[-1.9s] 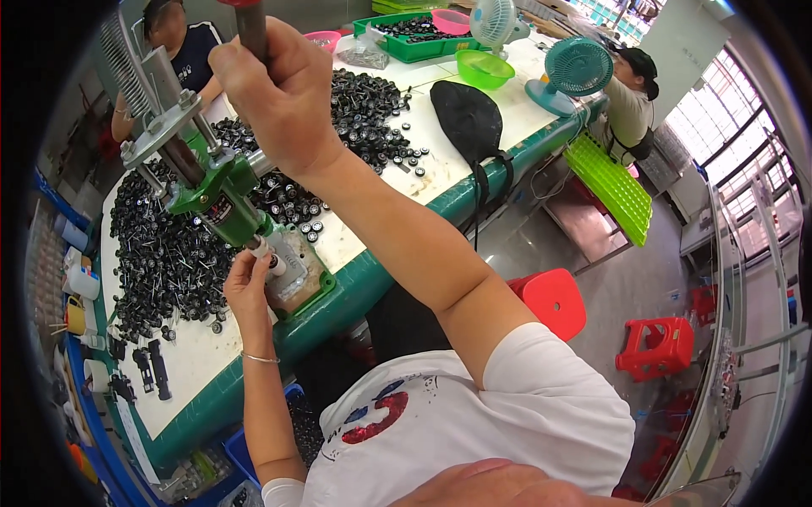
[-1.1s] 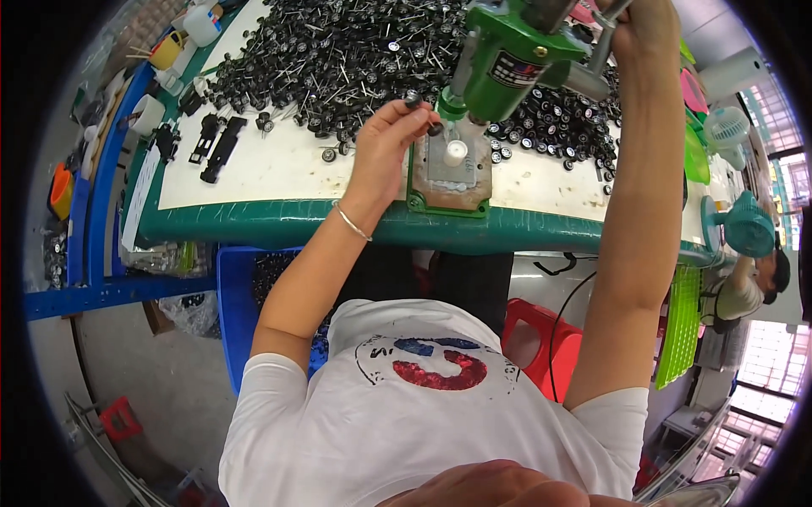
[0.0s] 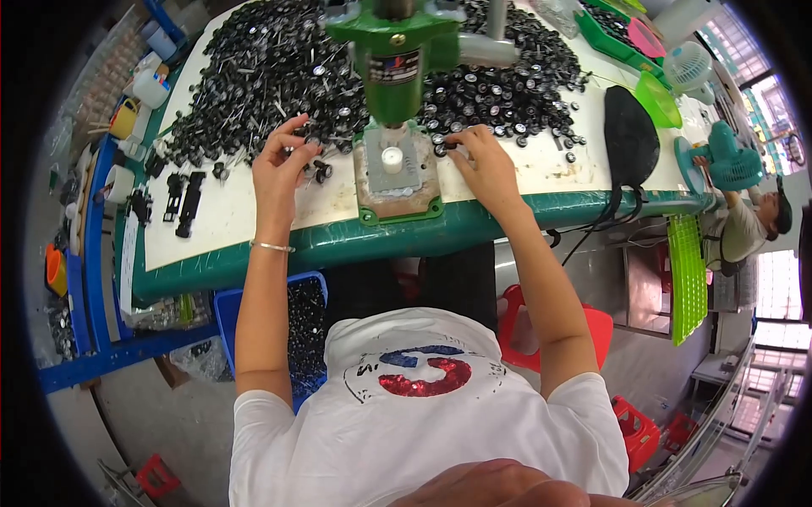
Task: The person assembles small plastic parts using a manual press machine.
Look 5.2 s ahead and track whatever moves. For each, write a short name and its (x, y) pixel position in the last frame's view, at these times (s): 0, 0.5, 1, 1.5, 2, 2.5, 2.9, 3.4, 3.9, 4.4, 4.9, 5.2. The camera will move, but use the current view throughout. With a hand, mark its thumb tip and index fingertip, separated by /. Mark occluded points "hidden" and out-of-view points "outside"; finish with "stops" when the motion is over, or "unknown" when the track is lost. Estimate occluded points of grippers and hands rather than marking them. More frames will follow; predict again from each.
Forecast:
metal press lever with red knob: (497, 18) (497, 18) (497, 18) (497, 18) (497, 18) (497, 18) outside outside outside (455, 15) outside outside
black wheel with metal axle: hidden (320, 152) (358, 168) (361, 161) (365, 164) (386, 141) (386, 140) (384, 145) (386, 145) (388, 142) (299, 178) (271, 223)
small black toy wheel: (449, 144) (454, 141) (413, 150) (393, 144) (384, 158) (384, 160) (384, 161) (384, 161) (386, 160) (385, 160) (289, 204) (265, 239)
left hand: (310, 148)/(302, 149) (315, 159)/(317, 154) (358, 180)/(361, 160) (358, 170)/(359, 161) (361, 173)/(361, 164) (394, 148)/(393, 138) (392, 147)/(391, 138) (391, 150)/(391, 140) (389, 149)/(389, 142) (391, 151)/(389, 128) (283, 164)/(283, 152) (267, 201)/(268, 190)
right hand: (451, 156)/(452, 144) (447, 150)/(448, 139) (422, 161)/(415, 140) (401, 151)/(400, 144) (395, 147)/(396, 149) (511, 58)/(492, 52) outside unknown

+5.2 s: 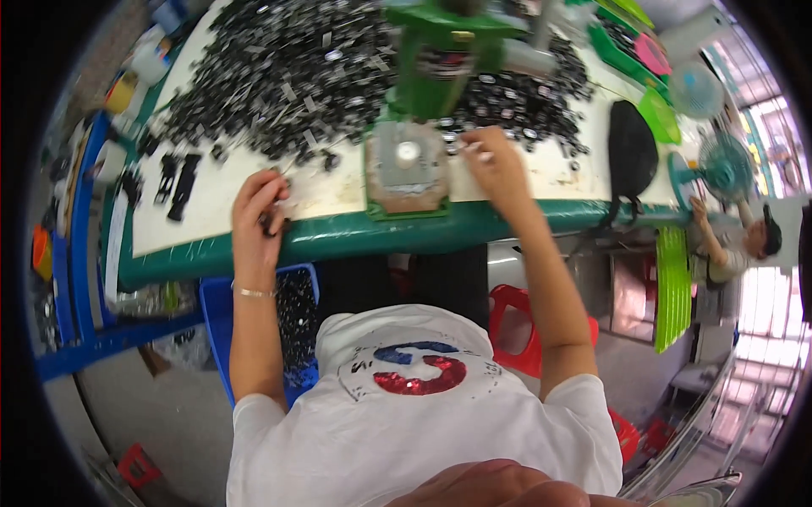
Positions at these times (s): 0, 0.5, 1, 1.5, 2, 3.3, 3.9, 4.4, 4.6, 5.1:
black wheel with metal axle: (274, 209) (288, 201) (289, 198) hidden hidden hidden hidden hidden hidden hidden
black wheel with metal axle: hidden hidden hidden hidden hidden hidden hidden (292, 157) (288, 158) (333, 180)
small black toy wheel: hidden hidden hidden hidden (450, 147) (450, 151) (447, 156) (450, 148) (452, 151) (410, 153)
left hand: (271, 186)/(273, 175) (301, 192)/(305, 185) (300, 188)/(302, 181) (298, 186)/(299, 182) (263, 191)/(258, 182) (229, 233)/(229, 219) (322, 159)/(302, 127) (293, 167)/(289, 157) (291, 160)/(288, 153) (321, 180)/(316, 179)
right hand: (467, 148)/(468, 138) (440, 157)/(445, 150) (433, 156)/(437, 145) (439, 150)/(439, 137) (450, 149)/(450, 142) (455, 153)/(457, 148) (455, 160)/(454, 154) (462, 154)/(461, 149) (466, 155)/(463, 150) (421, 152)/(417, 146)

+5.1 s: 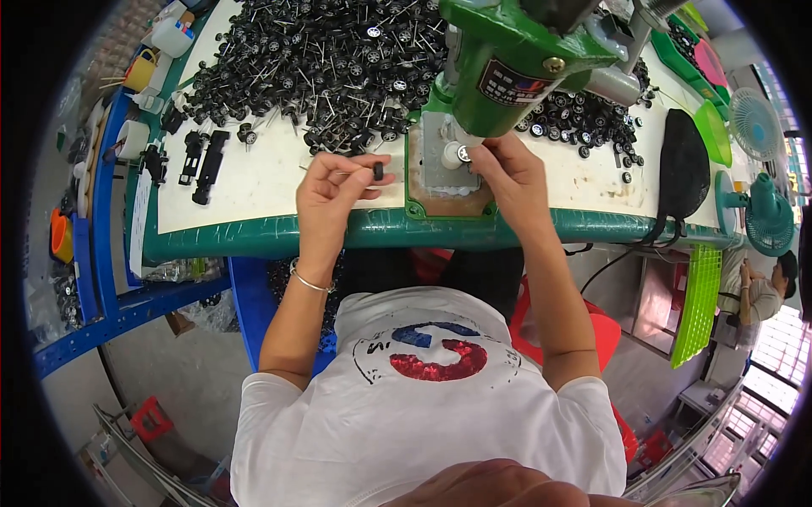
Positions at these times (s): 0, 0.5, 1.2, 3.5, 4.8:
metal press lever with red knob: (638, 38) (638, 38) (638, 38) (639, 20) (624, 20)
black wheel with metal axle: (376, 171) (392, 192) (434, 219) (445, 114) hidden
left hand: (362, 170)/(357, 168) (378, 182)/(382, 180) (426, 222)/(430, 213) (451, 135)/(451, 107) (374, 141)/(377, 121)
right hand: (476, 150)/(471, 141) (462, 156)/(465, 134) (457, 229)/(446, 211) unknown

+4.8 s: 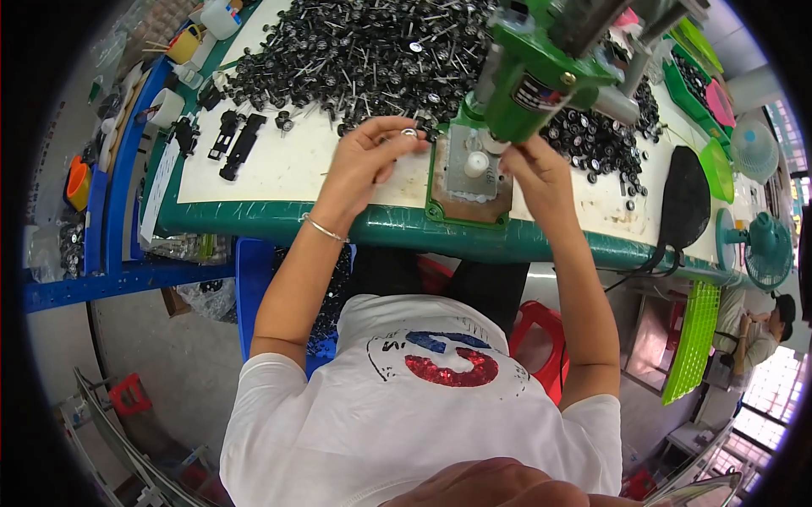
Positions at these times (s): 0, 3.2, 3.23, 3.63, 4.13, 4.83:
black wheel with metal axle: (409, 134) (421, 158) (408, 160) (393, 163) (397, 170) (403, 182)
black wheel with metal axle: hidden hidden hidden (388, 128) (419, 133) (434, 131)
small black toy wheel: hidden hidden hidden hidden (522, 141) (511, 153)
left hand: (413, 145)/(417, 128) (407, 127)/(417, 118) (395, 128)/(404, 119) (416, 129)/(416, 141) (421, 139)/(419, 138) (444, 134)/(453, 125)

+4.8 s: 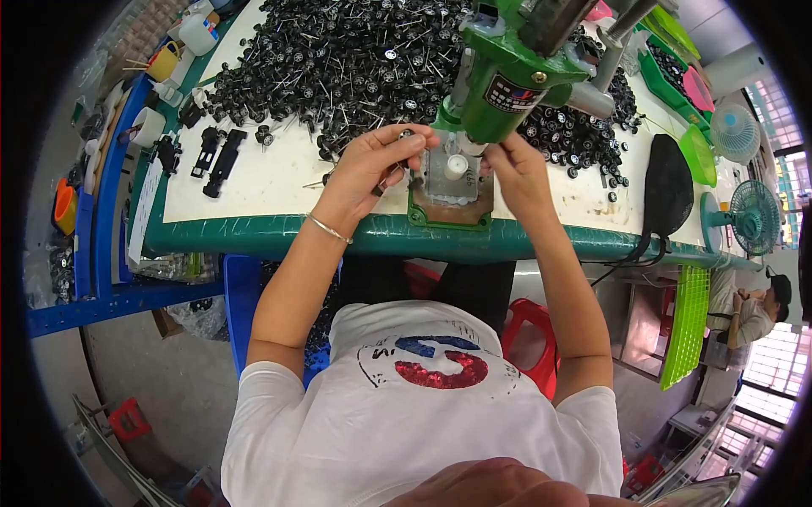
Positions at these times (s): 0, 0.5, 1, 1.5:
black wheel with metal axle: (407, 136) (406, 146) (423, 155) (439, 152)
small black toy wheel: (486, 151) (458, 163) stops
left hand: (417, 138)/(426, 128) (423, 146)/(437, 133) (439, 157)/(444, 146) (439, 168)/(439, 170)
right hand: (487, 144)/(479, 137) (470, 161)/(463, 150) (441, 191)/(446, 176) (498, 173)/(499, 158)

